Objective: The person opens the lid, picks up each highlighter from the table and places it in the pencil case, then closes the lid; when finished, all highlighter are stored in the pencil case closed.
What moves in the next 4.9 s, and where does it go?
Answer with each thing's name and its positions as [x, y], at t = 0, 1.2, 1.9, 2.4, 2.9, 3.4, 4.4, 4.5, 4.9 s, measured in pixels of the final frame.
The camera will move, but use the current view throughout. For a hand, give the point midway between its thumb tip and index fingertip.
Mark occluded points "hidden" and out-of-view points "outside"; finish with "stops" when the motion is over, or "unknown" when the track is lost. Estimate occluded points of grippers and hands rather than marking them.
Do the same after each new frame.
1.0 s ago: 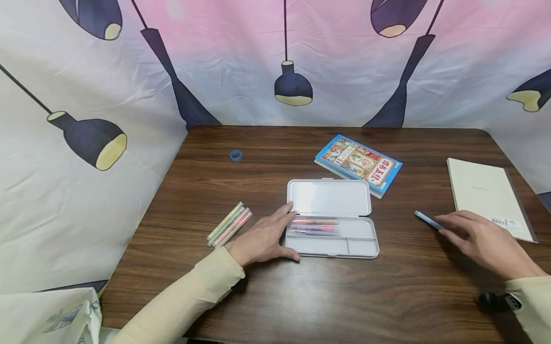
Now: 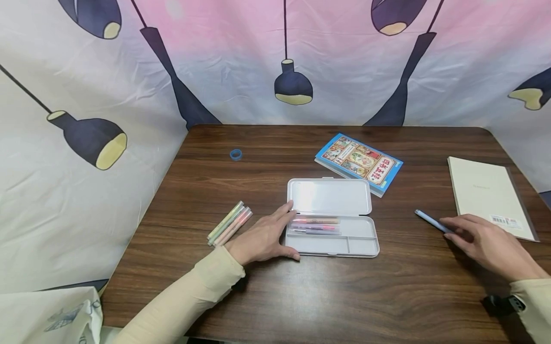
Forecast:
blue highlighter: [434, 223] [435, 223] [421, 215] [369, 211] [321, 215] [310, 221] stops
right hand: [439, 230] [440, 232] [426, 224] [372, 217] [333, 223] [313, 228] stops

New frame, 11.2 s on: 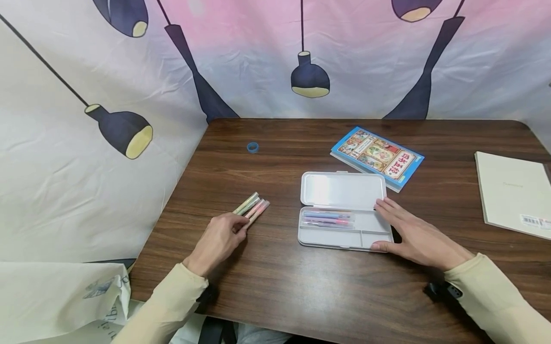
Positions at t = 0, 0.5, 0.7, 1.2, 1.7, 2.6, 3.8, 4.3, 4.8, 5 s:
pink highlighter: [254, 218] [267, 210] [282, 205] [323, 215] [328, 221] stops
left hand: [240, 226] [251, 219] [266, 214] [304, 219] [312, 222] [313, 221] [312, 222] [284, 211] [250, 214] [242, 218]

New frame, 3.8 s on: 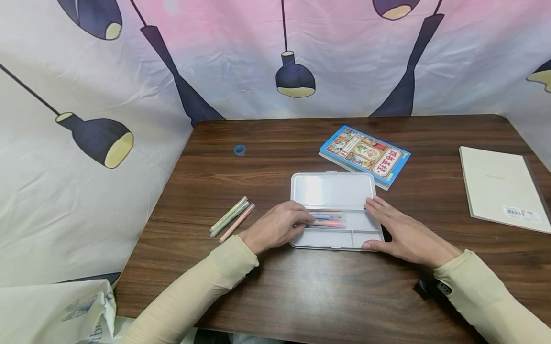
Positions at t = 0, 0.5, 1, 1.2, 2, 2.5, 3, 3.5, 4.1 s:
left hand: [303, 224] [274, 215] [239, 220] [231, 225] [223, 234] [226, 233] stops

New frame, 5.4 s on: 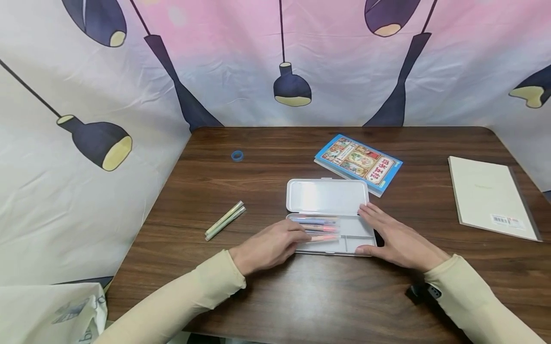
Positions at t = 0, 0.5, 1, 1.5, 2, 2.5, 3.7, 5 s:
left hand: [297, 243] [303, 242] [306, 243] [305, 242] [302, 240] [262, 224] [219, 224] [221, 226]

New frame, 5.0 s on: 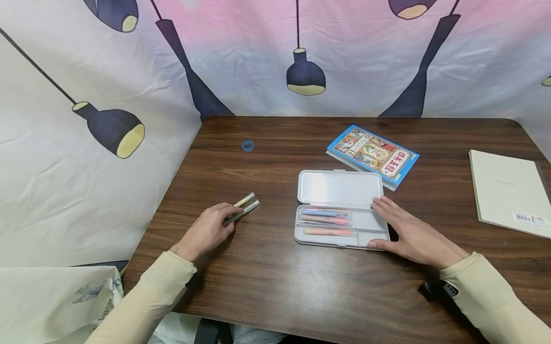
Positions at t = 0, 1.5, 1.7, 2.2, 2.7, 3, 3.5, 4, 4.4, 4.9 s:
green highlighter: [241, 213] [322, 226] [331, 230] [335, 235] [334, 237] [334, 238] [331, 239] [326, 238] stops
left hand: [232, 217] [306, 229] [314, 233] [319, 237] [320, 237] [320, 236] [320, 236] [292, 218] [247, 207] [225, 208]

